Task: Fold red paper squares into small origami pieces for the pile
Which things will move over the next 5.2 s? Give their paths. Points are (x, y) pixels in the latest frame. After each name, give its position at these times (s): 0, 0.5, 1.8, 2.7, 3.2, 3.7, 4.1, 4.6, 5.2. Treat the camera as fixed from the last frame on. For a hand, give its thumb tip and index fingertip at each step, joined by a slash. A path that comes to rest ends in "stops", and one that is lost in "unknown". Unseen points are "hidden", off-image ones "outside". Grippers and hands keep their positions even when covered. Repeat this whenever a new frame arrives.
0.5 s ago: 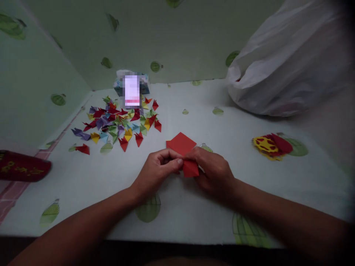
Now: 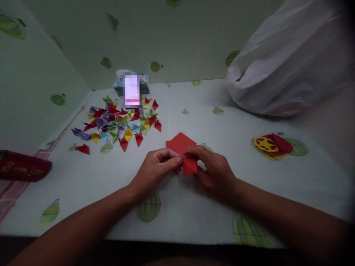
partly folded red origami paper: (189, 165) (185, 160) (189, 158) (182, 150) (172, 146) (180, 146) (180, 152) (181, 152) (185, 152)
left hand: (185, 157)/(182, 166) (183, 153)/(181, 162) (186, 156)/(182, 155) (180, 154)/(178, 155) (168, 150)/(167, 142) (174, 150)/(176, 155) (183, 160)/(190, 164) (182, 162)/(198, 161) (183, 159)/(184, 158)
right hand: (191, 161)/(186, 161) (189, 157)/(186, 153) (190, 155)/(195, 152) (188, 153)/(192, 152) (193, 145)/(195, 148) (188, 146)/(188, 148) (186, 153)/(182, 155) (185, 155)/(187, 155) (185, 156)/(187, 155)

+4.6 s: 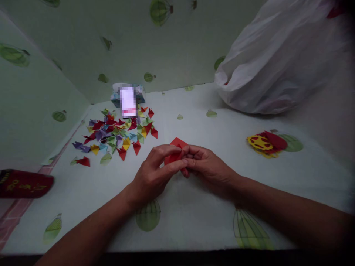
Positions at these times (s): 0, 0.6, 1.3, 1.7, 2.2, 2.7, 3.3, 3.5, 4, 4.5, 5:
left hand: (178, 168)/(191, 166) (177, 165)/(178, 164) (175, 163)/(172, 164) (177, 164)/(172, 166) (178, 161)/(174, 163) (176, 163)/(170, 161) (176, 163)/(173, 163) (176, 163)/(174, 163) (177, 163)/(175, 162) (173, 158)/(172, 157) (176, 162)/(174, 157)
right hand: (178, 161)/(181, 161) (179, 162)/(181, 160) (178, 166)/(179, 158) (180, 163)/(183, 158) (182, 164)/(183, 160) (182, 162)/(183, 165) (182, 160)/(182, 168) (182, 160)/(181, 167) (181, 160)/(181, 168) (182, 162)/(180, 168) (184, 160)/(181, 165)

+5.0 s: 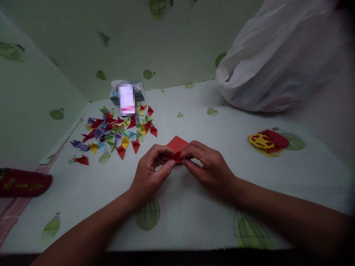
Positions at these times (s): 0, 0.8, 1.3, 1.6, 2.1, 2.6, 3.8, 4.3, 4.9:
partly folded red origami paper: (176, 157) (175, 159) (174, 160) (175, 161) (178, 165) (178, 168) (178, 171) (174, 165) (176, 166)
left hand: (175, 161)/(174, 155) (173, 160)/(170, 150) (172, 156)/(170, 150) (173, 158)/(175, 154) (180, 163)/(176, 162) (180, 164)/(177, 166) (175, 165)/(177, 171) (171, 159)/(170, 166) (175, 162)/(174, 168)
right hand: (184, 159)/(181, 164) (180, 160)/(179, 164) (177, 165)/(177, 164) (182, 159)/(183, 164) (180, 163)/(182, 165) (181, 162)/(183, 167) (180, 166)/(187, 171) (175, 172)/(177, 169) (179, 165)/(184, 169)

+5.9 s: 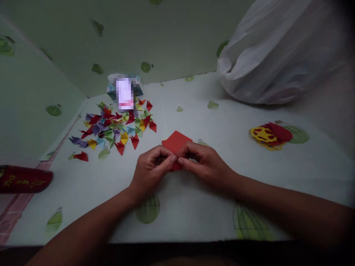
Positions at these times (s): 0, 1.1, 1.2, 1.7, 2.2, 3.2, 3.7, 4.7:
partly folded red origami paper: (176, 163) (173, 157) (171, 155) (169, 155) (171, 159) (167, 151) (172, 155) (174, 158)
left hand: (177, 157)/(174, 163) (174, 150)/(170, 160) (173, 149)/(167, 158) (174, 149)/(169, 156) (176, 153)/(169, 160) (167, 145)/(161, 154) (168, 148)/(166, 155) (169, 151)/(168, 157)
right hand: (178, 160)/(184, 166) (179, 149)/(187, 160) (180, 153)/(187, 157) (179, 161)/(171, 158) (178, 162)/(172, 165) (178, 159)/(179, 161) (173, 162)/(184, 167) (173, 162)/(185, 166)

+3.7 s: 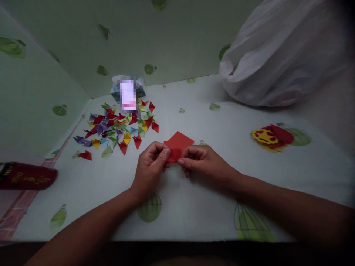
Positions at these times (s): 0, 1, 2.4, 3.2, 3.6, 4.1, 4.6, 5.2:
partly folded red origami paper: (174, 155) (177, 158) (179, 154) (181, 156) (181, 159) (181, 156) stops
left hand: (171, 148)/(168, 155) (171, 151)/(170, 157) (179, 156)/(176, 162) (172, 156)/(173, 158) (173, 157)/(175, 152) (172, 155)/(172, 150) (176, 157)/(172, 152) (171, 156)/(172, 154)
right hand: (175, 161)/(186, 167) (175, 162)/(187, 166) (182, 155)/(186, 158) (188, 155)/(186, 159) (189, 157)/(186, 163) (190, 155)/(186, 161) stops

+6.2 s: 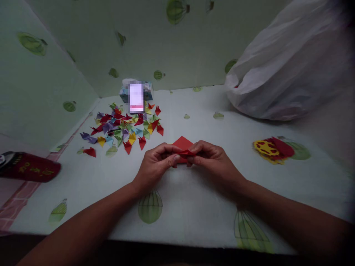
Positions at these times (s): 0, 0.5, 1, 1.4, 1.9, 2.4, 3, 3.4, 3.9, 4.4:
partly folded red origami paper: (184, 154) (184, 156) (185, 164) (185, 161) (181, 155) (184, 156) (184, 163) (183, 163) (182, 160) (183, 159)
left hand: (181, 156)/(180, 152) (181, 153)/(179, 156) (183, 162)/(180, 167) (182, 158)/(175, 164) (181, 155)/(174, 160) (185, 157)/(181, 157) (185, 159)/(180, 164) (181, 155)/(179, 165) (185, 156)/(178, 162) (185, 160)/(180, 162)
right hand: (187, 159)/(192, 158) (185, 160)/(193, 161) (182, 161)/(187, 166) (186, 152)/(188, 165) (190, 151)/(188, 149) (187, 157)/(192, 165) (183, 161)/(191, 170) (184, 160)/(191, 169) (183, 160)/(190, 170) (185, 158)/(189, 163)

